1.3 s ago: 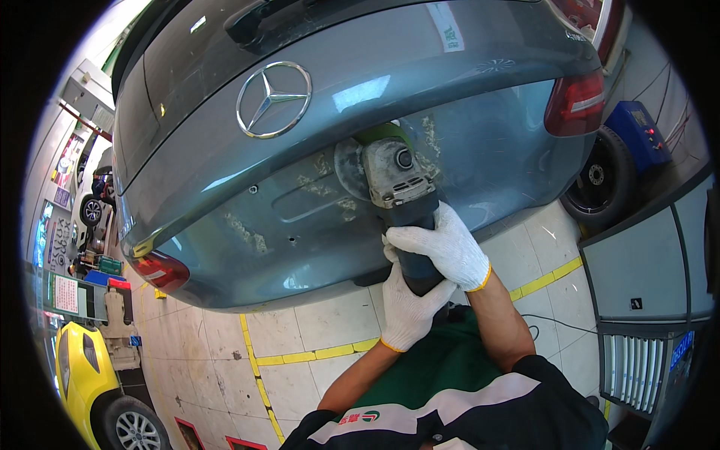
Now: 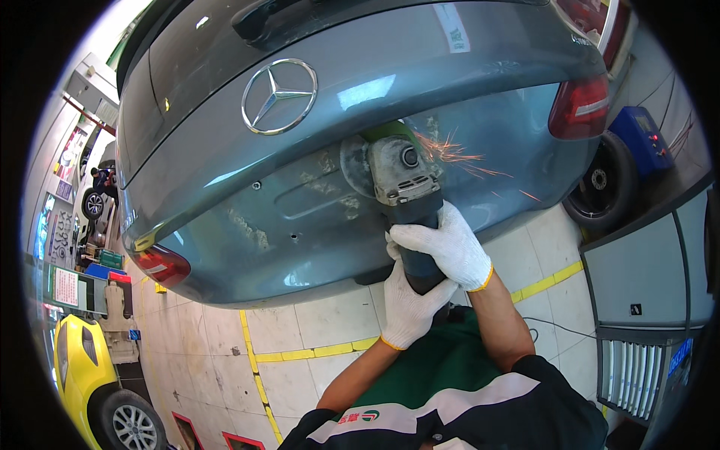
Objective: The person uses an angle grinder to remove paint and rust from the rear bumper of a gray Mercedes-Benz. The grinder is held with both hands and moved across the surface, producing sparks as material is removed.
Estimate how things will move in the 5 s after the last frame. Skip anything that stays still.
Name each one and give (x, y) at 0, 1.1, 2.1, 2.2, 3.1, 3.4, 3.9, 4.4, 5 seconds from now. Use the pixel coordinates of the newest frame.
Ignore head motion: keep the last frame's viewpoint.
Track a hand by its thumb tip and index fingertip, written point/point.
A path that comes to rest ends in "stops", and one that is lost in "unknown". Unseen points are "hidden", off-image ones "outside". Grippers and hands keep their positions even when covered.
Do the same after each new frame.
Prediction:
angle grinder with green disc: (409, 199) (432, 199) (437, 187) (438, 187) (439, 185) (441, 181) (442, 179) (442, 181) (444, 185)
left hand: (453, 279)/(429, 250) (495, 269)/(470, 244) (522, 230)/(493, 214) (524, 227)/(495, 213) (530, 221)/(504, 204) stops
right hand: (392, 233)/(393, 219) (424, 239)/(419, 212) (450, 224)/(439, 201) (452, 225)/(441, 200) (454, 221)/(444, 196) (454, 219)/(446, 193) (454, 219)/(448, 189) stops

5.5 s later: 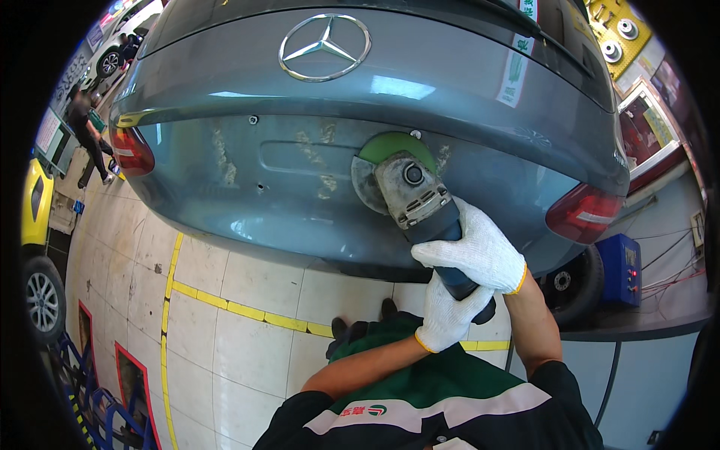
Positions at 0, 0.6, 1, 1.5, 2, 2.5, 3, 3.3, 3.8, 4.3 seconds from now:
angle grinder with green disc: (423, 209) (432, 210) (431, 212) (430, 213) (431, 211) (433, 208) (453, 212) (441, 215) (432, 213) (430, 209)
right hand: (417, 250)/(425, 215) (422, 250)/(433, 216) (422, 251)/(431, 216) (422, 250)/(431, 218) (421, 250)/(429, 218) (423, 249)/(432, 217) (439, 251)/(441, 223) (429, 255)/(434, 223) (420, 251)/(430, 218) (419, 250)/(429, 217)

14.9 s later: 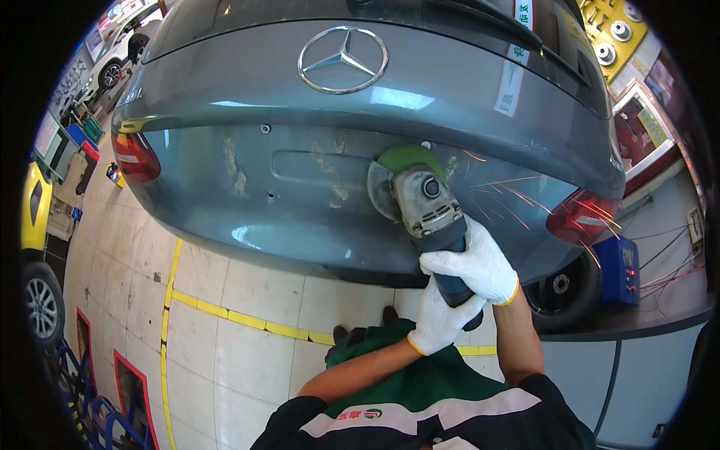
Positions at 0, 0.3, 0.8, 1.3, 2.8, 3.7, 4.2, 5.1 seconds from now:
angle grinder with green disc: (435, 220) (437, 221) (434, 220) (434, 219) (427, 231) (404, 238) (406, 232) (413, 220)
left hand: (483, 296)/(466, 266) (483, 296)/(467, 268) (481, 296)/(465, 267) (482, 297)/(467, 268) (474, 306)/(457, 278) (439, 332)/(441, 311) (454, 324)/(454, 299) (469, 302)/(465, 278)
right hand: (425, 260)/(424, 226) (425, 259)/(426, 227) (423, 259)/(426, 229) (422, 258)/(425, 231) (416, 274)/(414, 237) (394, 288)/(401, 250) (413, 281)/(400, 251) (433, 262)/(415, 246)

